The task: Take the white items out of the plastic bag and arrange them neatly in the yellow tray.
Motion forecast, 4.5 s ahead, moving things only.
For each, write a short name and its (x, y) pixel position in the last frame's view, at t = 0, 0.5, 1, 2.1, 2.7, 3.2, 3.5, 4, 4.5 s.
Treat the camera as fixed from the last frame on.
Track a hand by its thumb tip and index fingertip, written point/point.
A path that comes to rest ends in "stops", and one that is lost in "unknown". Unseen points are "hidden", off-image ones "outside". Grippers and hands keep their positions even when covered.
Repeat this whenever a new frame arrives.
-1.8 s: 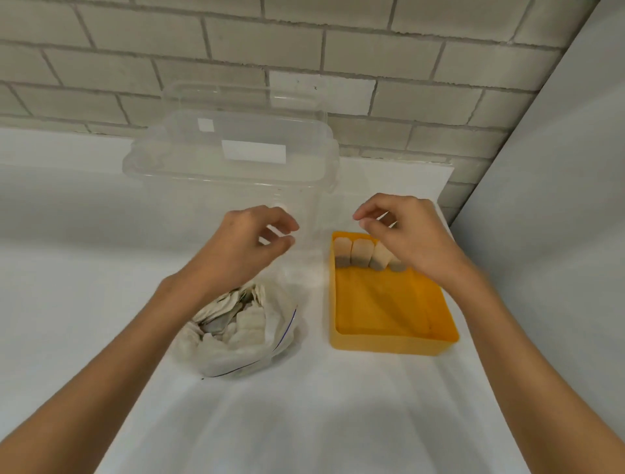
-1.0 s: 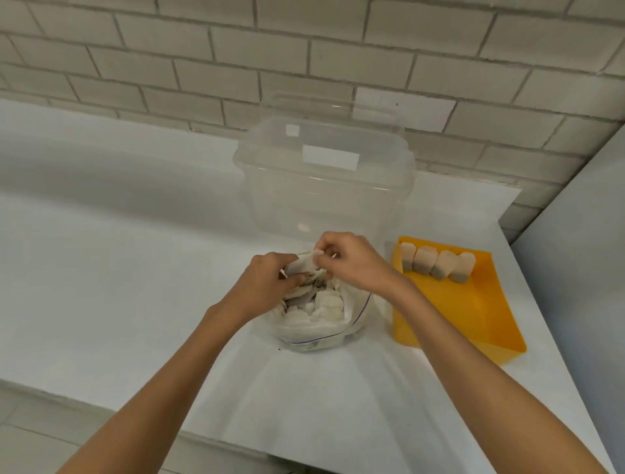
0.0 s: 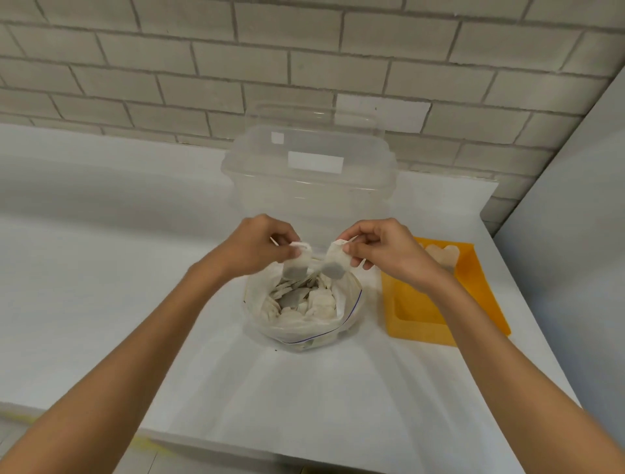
white tea bag: (336, 259) (465, 236) (465, 265) hidden hidden hidden hidden (452, 250) (452, 250)
white tea bag: (297, 261) (405, 245) (433, 254) (464, 265) (464, 270) (467, 263) stops
left hand: (300, 250)/(298, 249) (405, 238)/(405, 236) (438, 243)/(433, 246) (462, 251)/(463, 249) (462, 254)/(466, 251) (472, 240)/(472, 226) (431, 236)/(437, 230) (312, 282)/(318, 283) (318, 269)/(326, 276)
right hand: (345, 246)/(341, 243) (469, 225)/(466, 224) (465, 249)/(460, 251) (482, 245)/(475, 241) (485, 249)/(478, 247) (484, 245)/(476, 241) (439, 227)/(428, 225) (329, 279)/(319, 281) (325, 269)/(328, 268)

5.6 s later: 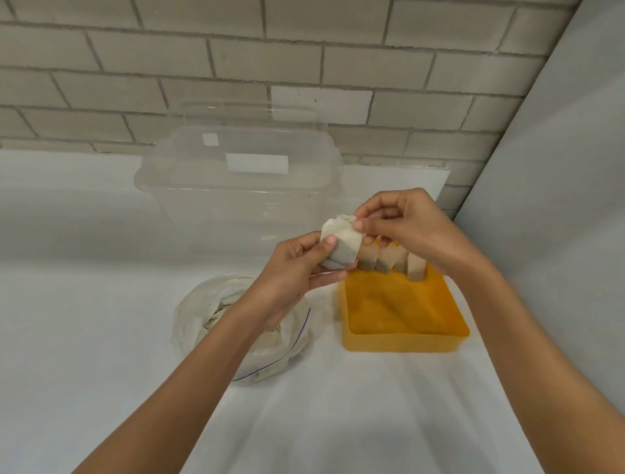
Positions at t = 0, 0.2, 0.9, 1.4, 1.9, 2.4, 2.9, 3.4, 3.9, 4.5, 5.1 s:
white tea bag: (345, 237) (389, 227) (401, 264) (403, 266) (403, 266) (403, 265) (403, 268) (400, 263) (402, 264) (398, 266) (393, 268)
white tea bag: (336, 246) (358, 231) (365, 255) (384, 256) (380, 269) (385, 263) (385, 262) (383, 261) (384, 261) (380, 263) (374, 264)
left hand: (335, 238)/(350, 239) (357, 226)/(368, 229) (369, 242)/(373, 243) (385, 245)/(394, 242) (385, 256)/(387, 259) (385, 244)/(386, 241) (381, 239)/(386, 229) (378, 243)/(381, 235) (379, 244)/(384, 235) (312, 253)/(318, 256) (216, 310)/(230, 313)
right hand: (354, 224)/(353, 221) (399, 215)/(394, 206) (408, 251)/(402, 251) (414, 248)/(414, 247) (410, 257)/(409, 250) (414, 255)/(409, 250) (413, 258)/(410, 253) (409, 246)/(407, 249) (413, 254)/(415, 248) (322, 251)/(319, 249) (253, 309)/(235, 312)

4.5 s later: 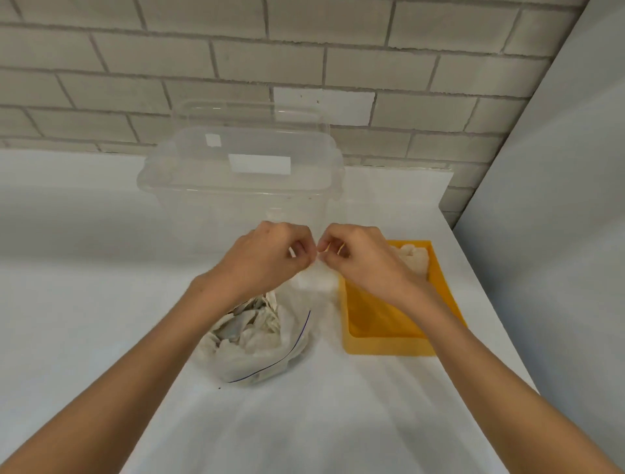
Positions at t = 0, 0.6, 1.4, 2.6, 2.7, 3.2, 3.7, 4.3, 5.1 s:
white tea bag: hidden hidden (215, 287) (272, 250) (291, 246) (316, 256) (331, 257) (364, 247) (366, 265)
white tea bag: hidden hidden hidden (306, 243) (336, 236) (350, 269) (351, 263) (346, 258) (346, 258)
left hand: (312, 256)/(318, 258) (216, 311)/(230, 314) (214, 274)/(215, 277) (267, 236)/(272, 239) (289, 234)/(293, 236) (313, 245)/(316, 246) (325, 245)/(328, 248) (358, 236)/(361, 237) (340, 246)/(345, 245)
right hand: (322, 253)/(319, 251) (253, 310)/(236, 313) (255, 297)/(248, 306) (333, 226)/(323, 221) (358, 220)/(349, 215) (363, 253)/(346, 258) (357, 246)/(354, 247) (374, 237)/(367, 236) (372, 256)/(374, 252)

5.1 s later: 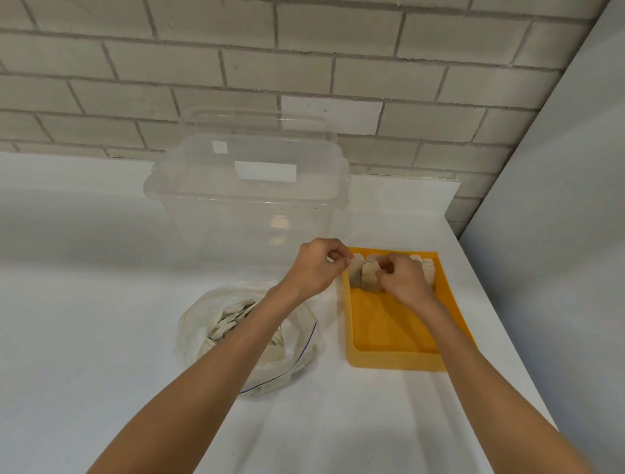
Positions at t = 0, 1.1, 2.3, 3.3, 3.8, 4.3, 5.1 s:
white tea bag: hidden hidden (264, 293) (288, 261) (311, 273) (368, 275) (358, 275)
white tea bag: hidden hidden (266, 292) (289, 263) (314, 282) stops
white tea bag: hidden hidden (263, 294) (289, 265) (314, 285) (315, 282) (318, 280)
left hand: (345, 257)/(351, 256) (291, 280)/(287, 290) (264, 269)/(266, 261) (293, 266)/(308, 265) (314, 273)/(324, 268) (311, 277)/(322, 271) (317, 271)/(321, 264)
right hand: (378, 267)/(379, 263) (297, 275)/(291, 277) (272, 296)/(274, 301) (286, 284)/(285, 265) (314, 255)/(312, 248) (367, 262)/(366, 261) (372, 255)/(365, 247)

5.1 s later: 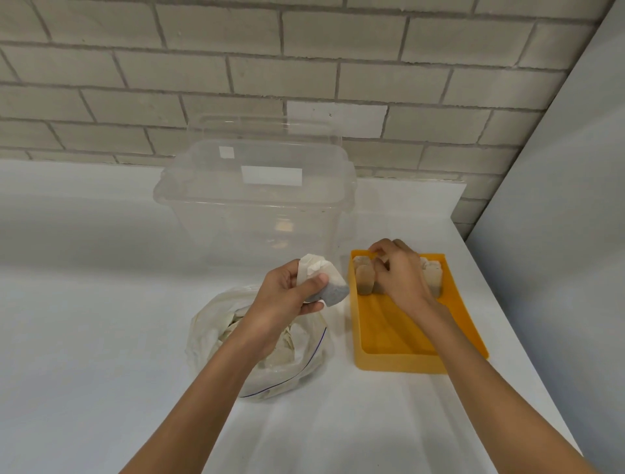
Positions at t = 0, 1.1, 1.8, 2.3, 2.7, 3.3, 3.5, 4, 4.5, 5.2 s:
clear plastic zip bag: (260, 342) (260, 342) (260, 342) (260, 342) (260, 342) (260, 342) (260, 342) (260, 342) (267, 338) (274, 346)
white tea bag: (321, 280) (388, 257) (383, 284) stops
white tea bag: (326, 282) (436, 265) (426, 283) (414, 288) (404, 284) (403, 279) (399, 285) stops
left hand: (325, 274)/(329, 267) (391, 246)/(393, 246) (387, 269)/(384, 270) (385, 261)/(394, 238) (380, 263)/(388, 236) (376, 262)/(382, 236) (367, 254)/(370, 231) (257, 311)/(260, 316) (248, 330)/(245, 282) (265, 307)/(266, 286)
right hand: (379, 258)/(372, 250) (444, 257)/(441, 254) (433, 277)/(431, 273) (421, 278)/(419, 275) (412, 275)/(411, 274) (411, 268)/(412, 269) (383, 248)/(382, 245) (280, 308)/(269, 309) (287, 328)/(278, 288) (273, 286)/(272, 288)

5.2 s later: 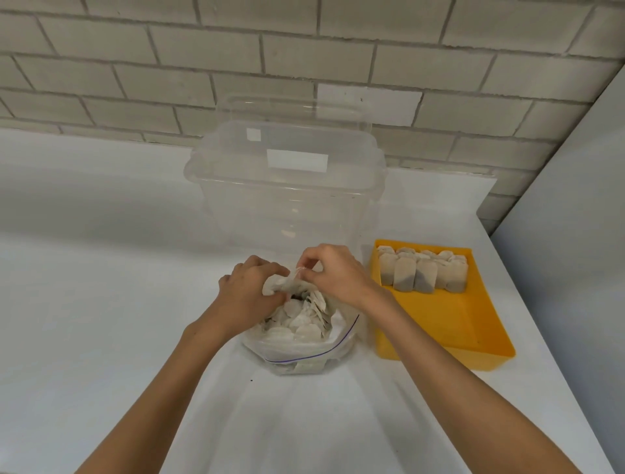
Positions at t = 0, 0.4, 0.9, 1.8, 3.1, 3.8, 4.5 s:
white tea bag: (292, 283) (302, 262) (300, 274) (362, 242) (452, 276) (460, 284) (441, 257)
white tea bag: hidden hidden hidden (400, 250) (495, 274) (482, 262) (467, 280)
left hand: (289, 290)/(290, 269) (308, 249)/(305, 229) (298, 258)/(302, 261) (357, 231)/(362, 230) (453, 253)/(454, 245) (490, 274)/(480, 253) (445, 240)/(446, 243)
right hand: (298, 270)/(296, 271) (303, 251)/(305, 247) (312, 295)/(319, 285) (411, 245)/(405, 238) (507, 270)/(502, 264) (483, 254)/(482, 245) (469, 271)/(464, 267)

